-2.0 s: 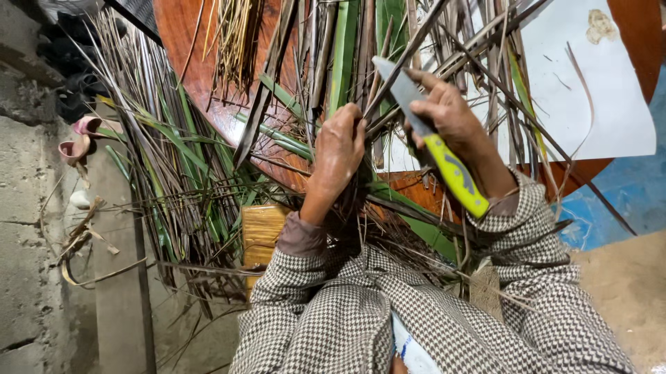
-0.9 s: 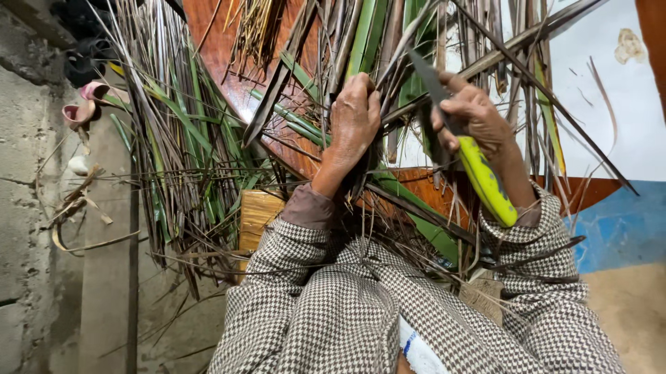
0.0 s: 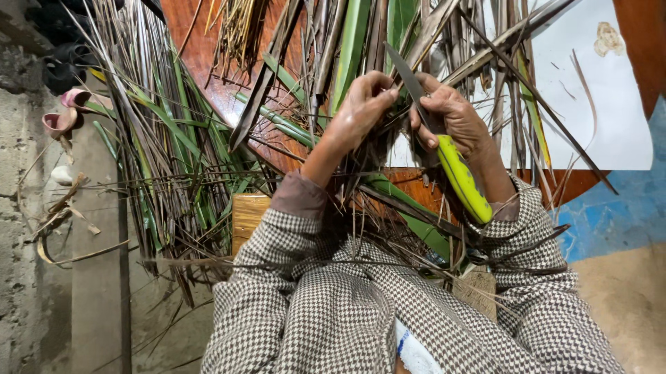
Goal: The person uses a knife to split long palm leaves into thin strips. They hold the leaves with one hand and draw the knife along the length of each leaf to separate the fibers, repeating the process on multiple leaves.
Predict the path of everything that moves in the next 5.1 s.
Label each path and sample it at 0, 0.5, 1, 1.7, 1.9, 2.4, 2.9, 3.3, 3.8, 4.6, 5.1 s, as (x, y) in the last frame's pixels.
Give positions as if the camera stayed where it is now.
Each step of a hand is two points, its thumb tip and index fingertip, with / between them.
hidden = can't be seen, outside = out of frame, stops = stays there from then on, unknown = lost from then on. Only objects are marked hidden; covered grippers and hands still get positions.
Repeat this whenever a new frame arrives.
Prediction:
knife with lime-green handle: (439, 137) (436, 145) (438, 143) (435, 147) (436, 144) (457, 125) (462, 122) (455, 121) (446, 125) (439, 139) (444, 134)
dry brown palm leaf: (412, 60) (385, 48) (379, 47) (404, 61) (411, 73) (406, 90) (409, 94) (409, 91) (402, 79) (409, 69) (399, 75)
left hand: (395, 91)/(397, 89) (372, 73)/(371, 67) (365, 73)/(364, 69) (369, 90)/(380, 81) (376, 109)/(381, 103) (355, 139)/(354, 136) (351, 153)/(344, 149) (365, 129)/(360, 127) (356, 126)/(360, 113) (397, 98)/(390, 89) (377, 105)/(375, 100)
right hand: (418, 104)/(401, 79) (418, 112)/(407, 79) (421, 111)/(411, 78) (418, 114)/(408, 84) (416, 111)/(409, 84) (444, 90)/(438, 72) (452, 87)/(445, 67) (447, 83)/(445, 58) (438, 89)/(437, 67) (422, 103)/(420, 74) (425, 99)/(416, 77)

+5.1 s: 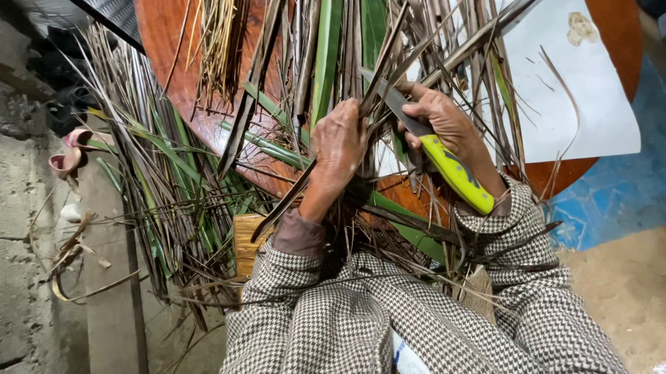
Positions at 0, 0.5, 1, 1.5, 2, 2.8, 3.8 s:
knife with lime-green handle: (428, 139) (428, 142) (429, 147) (428, 142) (440, 124) (451, 119) (440, 131)
dry brown palm leaf: (377, 87) (366, 93) (355, 89) (373, 93) (393, 116) (384, 90) (377, 81)
left hand: (359, 118)/(357, 114) (352, 120)/(349, 121) (345, 113)/(341, 111) (355, 125)/(354, 125) (352, 147)/(349, 139) (338, 127)/(330, 125) (348, 120)/(345, 114)
right hand: (404, 108)/(393, 88) (403, 113)/(393, 89) (404, 118)/(391, 93) (408, 112)/(398, 92) (430, 92)/(427, 87) (442, 84)/(436, 63) (423, 99)/(411, 78)

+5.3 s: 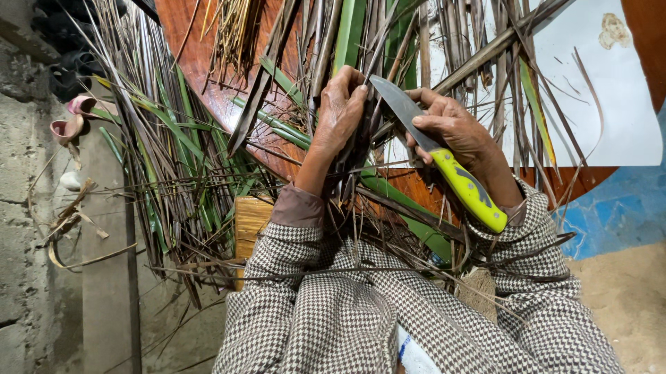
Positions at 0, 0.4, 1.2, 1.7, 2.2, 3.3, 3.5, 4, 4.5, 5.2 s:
knife with lime-green handle: (439, 153) (441, 146) (445, 140) (460, 124) (458, 106) (459, 71) (453, 60) (463, 78) (459, 83) (446, 94)
dry brown palm leaf: (375, 60) (403, 83) (424, 87) (437, 87) (435, 85) (421, 57) (426, 50) (436, 40) (431, 43) (424, 51)
left hand: (361, 86)/(363, 89) (390, 108)/(392, 107) (399, 120)/(400, 118) (404, 135)/(406, 124) (403, 132)/(399, 120) (404, 86)/(405, 81) (411, 91)/(414, 80) (428, 81)/(420, 87) (426, 50)/(424, 59) (426, 29)/(422, 45)
right hand: (412, 121)/(397, 105) (418, 115)/(406, 93) (428, 103)/(419, 87) (455, 73)/(446, 73) (451, 52)/(449, 68) (435, 61)/(448, 45) (433, 64)/(455, 33) (428, 47)/(437, 61) (423, 49)/(440, 66) (390, 110)/(428, 72)

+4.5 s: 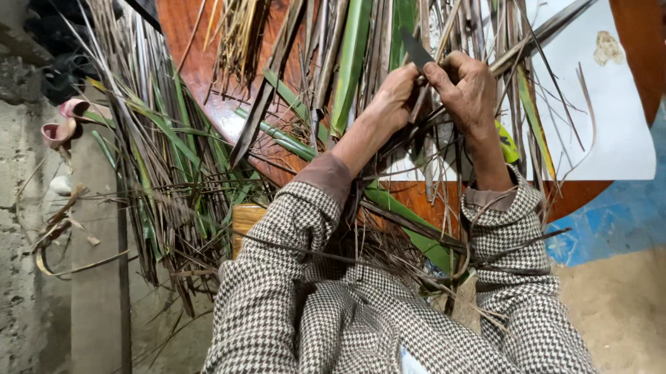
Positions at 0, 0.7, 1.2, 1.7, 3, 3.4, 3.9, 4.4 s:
knife with lime-green handle: (463, 99) (451, 110) (448, 126) (449, 128) (541, 86) (533, 72) (463, 117) (447, 120)
dry brown palm leaf: (435, 58) (428, 66) (425, 68) (427, 75) (431, 51) (443, 39) (448, 42) (441, 39)
left hand: (430, 64)/(428, 74) (429, 44)/(425, 60) (420, 47)/(421, 58) (437, 56)/(437, 61) (431, 55)/(430, 60) (440, 55)/(435, 62) (435, 55)/(434, 63) (428, 61)/(429, 63)
right hand: (428, 64)/(444, 81) (395, 125)/(433, 88) (399, 119)/(421, 106) (403, 121)/(428, 108) (601, 53)/(548, 59) (541, 60)/(540, 32) (457, 72)/(452, 48) (438, 81)/(431, 54)

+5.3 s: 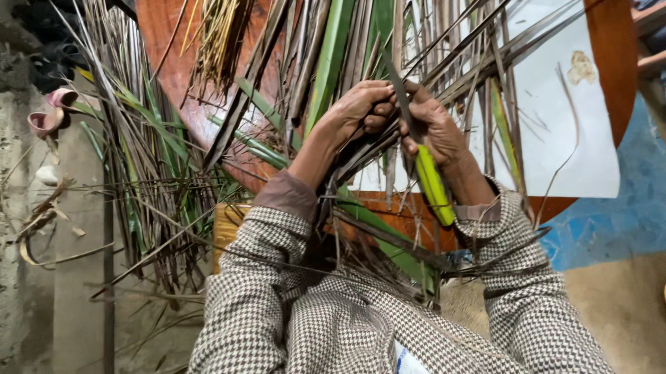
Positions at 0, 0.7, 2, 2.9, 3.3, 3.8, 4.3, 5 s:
knife with lime-green handle: (419, 145) (421, 153) (432, 142) (410, 165) stops
dry brown palm leaf: (411, 73) (407, 84) (399, 101) (394, 98) (393, 96) (393, 96) (399, 93) (400, 97)
left hand: (397, 86)/(399, 93) (389, 101)/(401, 100) (360, 132)/(352, 145) (366, 116)/(370, 122) (370, 114)/(377, 118) (375, 112)/(377, 112) (377, 111)/(380, 112) (380, 120)/(382, 113)
right hand: (408, 106)/(401, 84) (404, 116)/(400, 97) (420, 101)/(413, 83) (395, 123)/(388, 105) (390, 128)/(381, 108) (393, 129)/(387, 108) (395, 124)/(389, 110) (394, 130)/(389, 115)

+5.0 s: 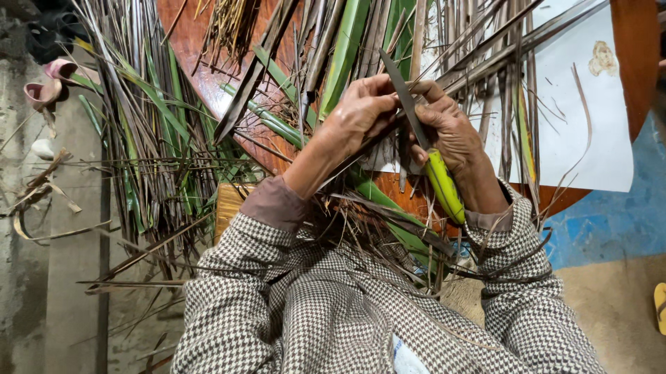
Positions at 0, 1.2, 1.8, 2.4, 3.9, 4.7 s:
knife with lime-green handle: (429, 148) (459, 128) (428, 147) (425, 151) (422, 153) (433, 132)
dry brown palm leaf: (423, 75) (428, 83) (414, 78) (410, 84) (414, 91) (439, 67)
left hand: (400, 98)/(402, 91) (388, 112)/(380, 121) (386, 99)/(382, 105) (398, 100)/(404, 94) (380, 105)/(394, 105) (393, 92)/(397, 88)
right hand: (414, 109)/(409, 92) (454, 78)/(447, 61) (414, 104)/(408, 88) (406, 114)/(402, 98) (403, 114)/(401, 105) (430, 90)/(429, 78)

